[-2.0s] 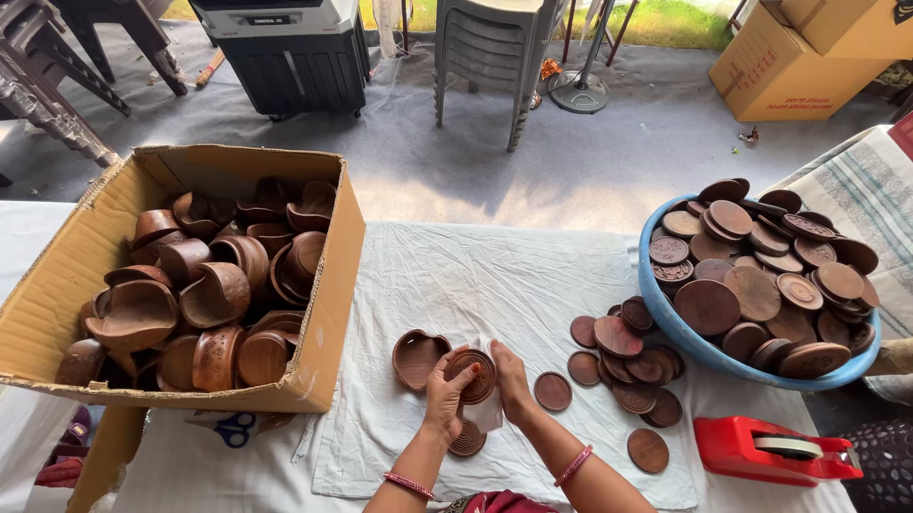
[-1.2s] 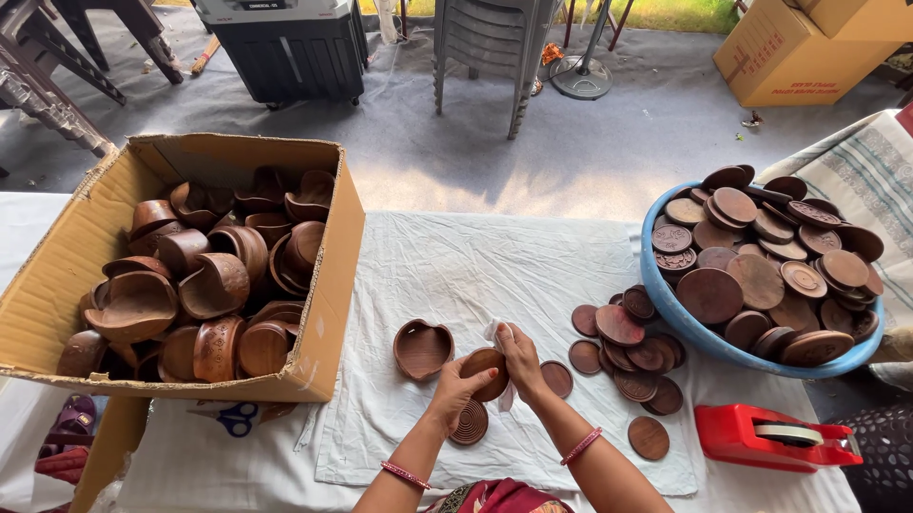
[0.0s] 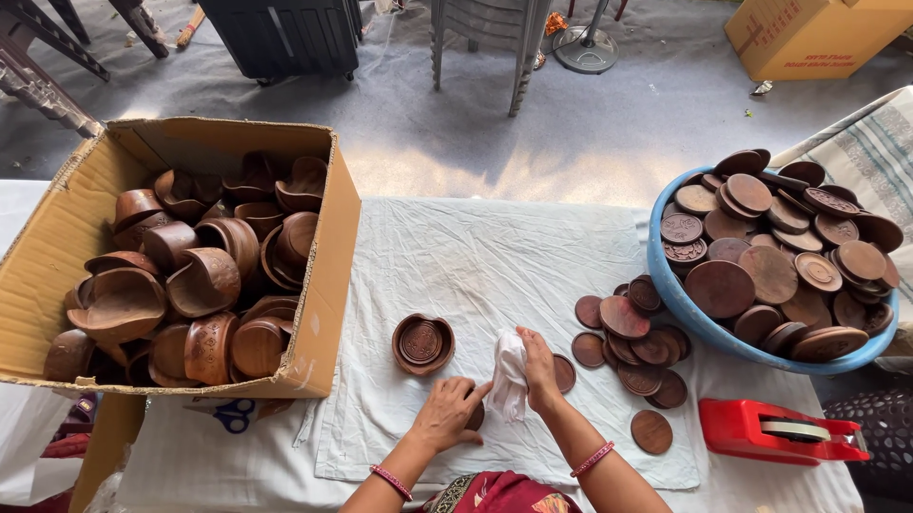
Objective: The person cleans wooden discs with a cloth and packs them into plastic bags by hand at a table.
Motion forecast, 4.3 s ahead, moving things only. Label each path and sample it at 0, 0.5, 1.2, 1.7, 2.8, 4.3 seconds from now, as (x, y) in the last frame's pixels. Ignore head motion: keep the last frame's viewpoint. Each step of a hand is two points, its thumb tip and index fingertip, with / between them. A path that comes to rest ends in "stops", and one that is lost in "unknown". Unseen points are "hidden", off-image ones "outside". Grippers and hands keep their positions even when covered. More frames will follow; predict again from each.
white wiping cloth: (508, 375) (501, 365) (500, 319) (499, 366) (514, 348) (528, 346)
spiral-grooved wooden disc: (469, 412) (479, 398) (493, 376) (475, 369) (495, 372) (429, 342)
patterned wooden disc: (639, 376) (639, 376) (639, 376) (639, 376) (639, 376) (517, 362)
left hand: (480, 446)/(488, 384) (450, 347)/(483, 330) (494, 363)/(496, 342) (441, 342)/(488, 343) (487, 350)/(511, 354) (513, 347)/(519, 329)
right hand: (526, 332)/(515, 329) (461, 384)/(463, 339) (507, 323)/(504, 315) (459, 412)/(459, 374) (494, 349)/(488, 339) (522, 350)/(524, 331)

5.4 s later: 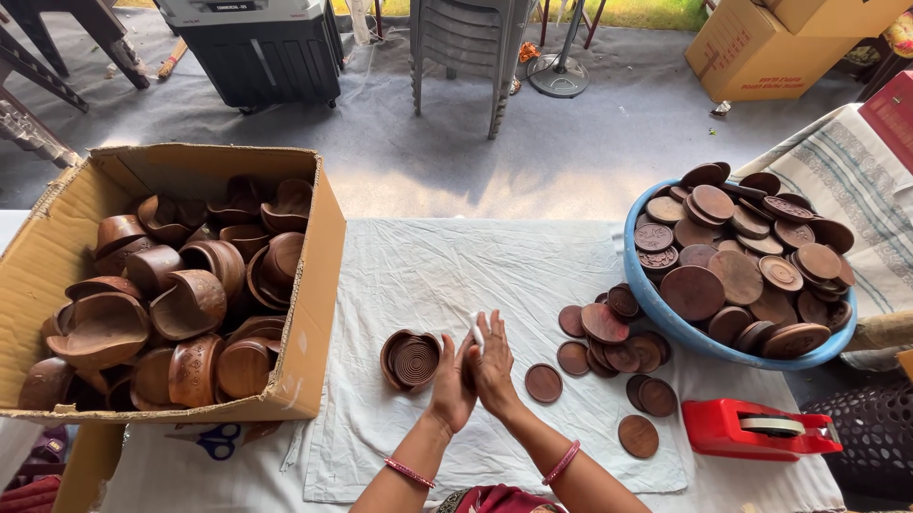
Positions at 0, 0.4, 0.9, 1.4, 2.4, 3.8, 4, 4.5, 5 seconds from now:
white wiping cloth: (476, 332) (478, 339) (479, 347) (481, 354) hidden (752, 335) (749, 331) (566, 385) (512, 384)
patterned wooden disc: (468, 368) (474, 373) (471, 374) (474, 381) (485, 375) hidden hidden hidden (411, 358)
rimmed wooden disc: (542, 382) (542, 382) (542, 382) (542, 382) (542, 382) (542, 382) (542, 382) (542, 382) (509, 384)
small engraved wooden disc: hidden hidden hidden hidden hidden hidden hidden (548, 362) (511, 375)
left hand: (441, 337)/(482, 329) (445, 349)/(480, 339) (432, 346)/(482, 340) (462, 354)/(480, 350) (512, 388)/(491, 330) (446, 366)/(422, 328) (446, 365)/(421, 327) (445, 365)/(421, 327) (492, 386)/(487, 370)
right hand: (470, 353)/(480, 316) (481, 348)/(486, 321) (471, 348)/(482, 316) (490, 342)/(484, 329) (499, 354)/(465, 355) (724, 330)/(721, 298) (732, 312)/(721, 298) (546, 395)/(555, 378) (508, 406)/(520, 372)

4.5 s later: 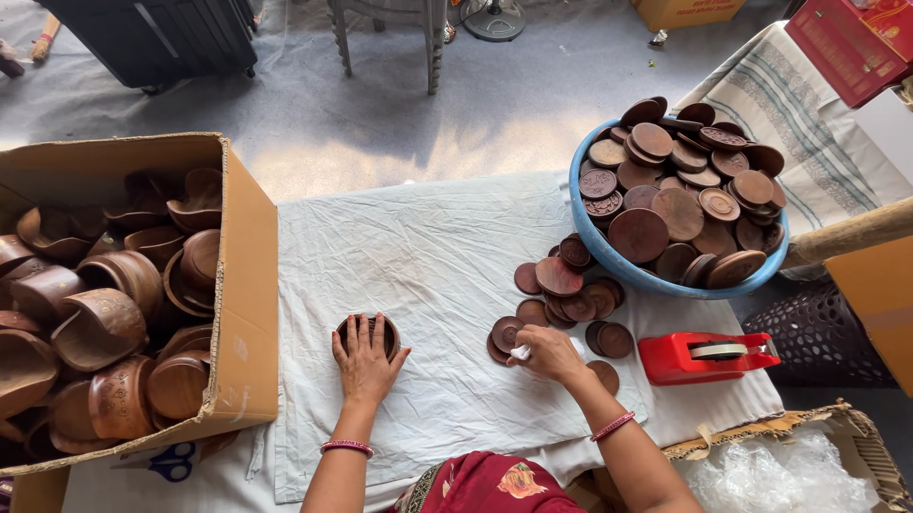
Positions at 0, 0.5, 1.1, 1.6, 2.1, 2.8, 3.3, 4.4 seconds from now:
white wiping cloth: (531, 351) (478, 358) (470, 348) (464, 339) (425, 355) (451, 326) (423, 352) (433, 338)
rimmed wooden disc: (501, 348) (475, 358) (446, 373) (450, 374) (446, 375) (440, 378) (429, 367) (425, 357)
small engraved wooden disc: (508, 333) (472, 351) (443, 363) (452, 361) (458, 344) stops
left hand: (409, 348)/(378, 313) (457, 363)/(451, 347) (431, 342)/(460, 334) (431, 348)/(445, 336) (399, 341)/(444, 325) (389, 349)/(440, 331) (381, 329)/(431, 313) (396, 323)/(448, 318)
right hand: (512, 363)/(519, 345) (476, 379)/(485, 344) (442, 343)/(446, 337) (456, 333)/(454, 328) (427, 377)/(422, 334) (452, 313)/(445, 313) (425, 376)/(419, 354) (429, 362)/(415, 346)

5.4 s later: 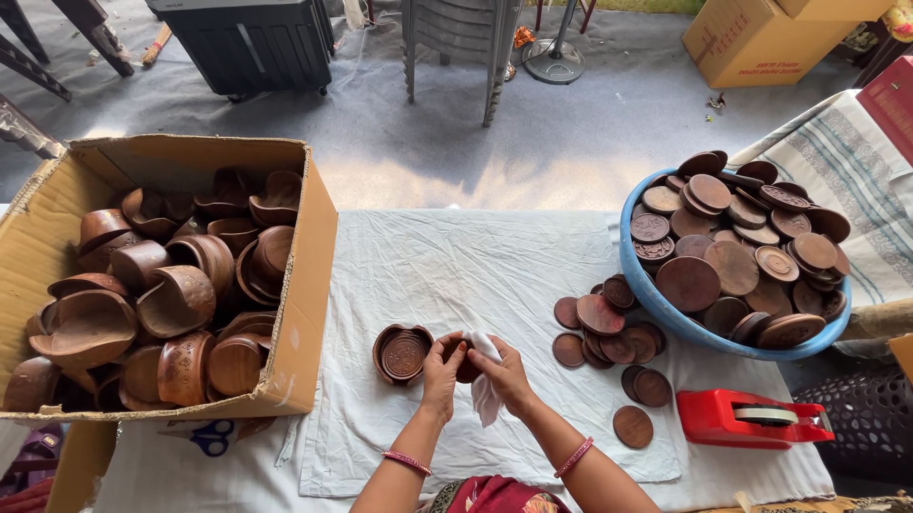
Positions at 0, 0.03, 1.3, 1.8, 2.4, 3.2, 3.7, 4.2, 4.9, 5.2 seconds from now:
white wiping cloth: (485, 379) (484, 379) (495, 352) (471, 336) (473, 346) (487, 336) (570, 342) stops
rimmed wooden disc: (462, 359) (462, 356) (411, 337) (398, 348) (398, 348) (398, 348) hidden hidden hidden hidden
small engraved wooden disc: hidden hidden (485, 366) (472, 360) (456, 353) (457, 355) hidden hidden (407, 344) (407, 344)
clear plastic bag: hidden hidden hidden hidden hidden hidden hidden hidden (668, 444) (604, 416)
left hand: (462, 343)/(461, 333) (459, 341)/(460, 332) (438, 341)/(417, 315) (453, 341)/(457, 323) (440, 343)/(456, 328) (469, 349)/(459, 331) (443, 354)/(412, 310) (461, 355)/(436, 302) (641, 416)/(652, 412) (570, 367)/(576, 366)
right hand: (478, 345)/(471, 336) (477, 348)/(472, 336) (476, 373)/(484, 343) (466, 359)/(471, 340) (464, 380)/(460, 361) (491, 354)/(488, 336) (540, 376)/(544, 352) outside (647, 463)/(708, 445) (766, 499)/(773, 500)

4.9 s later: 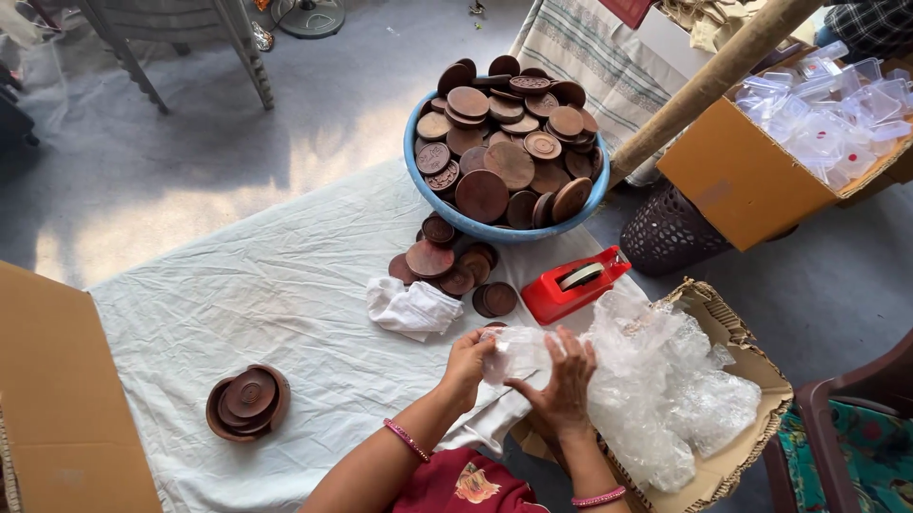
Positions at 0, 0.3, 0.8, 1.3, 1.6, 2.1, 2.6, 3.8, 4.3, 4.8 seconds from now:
clear plastic bag: (519, 353) (468, 355) (384, 362) (334, 388) (310, 405) (321, 380) (330, 364) (352, 391) (339, 360) (337, 371)
left hand: (494, 339)/(502, 331) (422, 327)/(429, 322) (339, 364)/(348, 361) (278, 391)/(274, 372) (284, 397)/(259, 383) (296, 375)/(256, 354) (263, 370)/(268, 377) (326, 390)/(319, 399) (277, 378)/(255, 372) (304, 370)/(287, 344)
right hand: (507, 380)/(543, 340) (614, 349)/(620, 346) (406, 362)/(418, 322) (356, 347)/(349, 349) (331, 347)/(318, 361) (344, 325)/(337, 336) (372, 313)/(370, 307) (356, 354)/(353, 348) (363, 333)/(383, 283) (349, 340)/(355, 303)

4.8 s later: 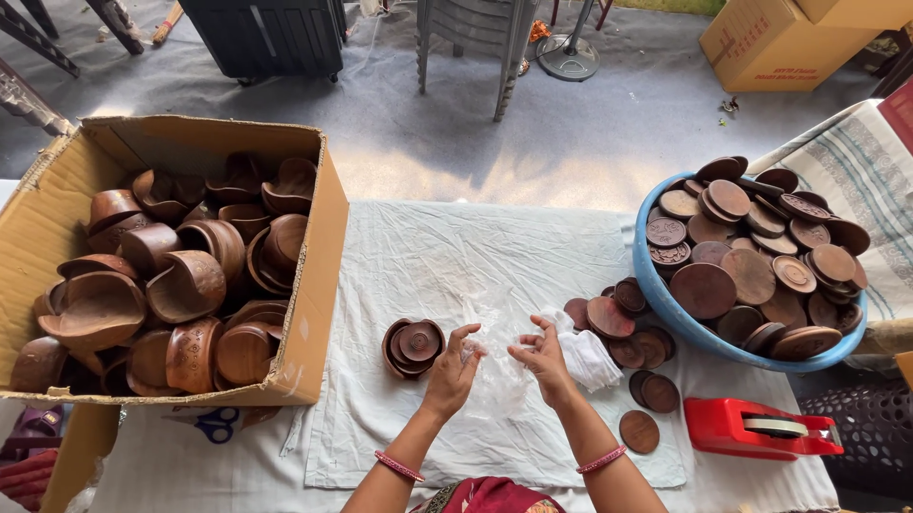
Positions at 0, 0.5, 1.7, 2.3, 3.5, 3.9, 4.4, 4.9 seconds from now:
round wooden coaster holder: (412, 348) (412, 348) (433, 321) (455, 402) (515, 371) stops
small engraved wooden disc: (418, 341) (418, 341) (448, 317) (468, 398) hidden hidden hidden hidden
clear plastic bag: (495, 370) (487, 362) (475, 402) (469, 357) (437, 372) (467, 380) (475, 384) (473, 385)
left hand: (478, 354)/(477, 325) (466, 348)/(479, 345) (461, 401)/(458, 381) (419, 359)/(425, 351) (399, 341)/(398, 329) (450, 350)/(444, 338) (464, 351)/(454, 352) (457, 335)/(436, 313)
right hand: (512, 349)/(530, 320) (517, 349)/(525, 346) (425, 356)/(438, 284) (469, 442)/(440, 373) (463, 346)/(458, 341) (466, 356)/(470, 330) (482, 330)/(482, 330) (484, 342)/(479, 337)

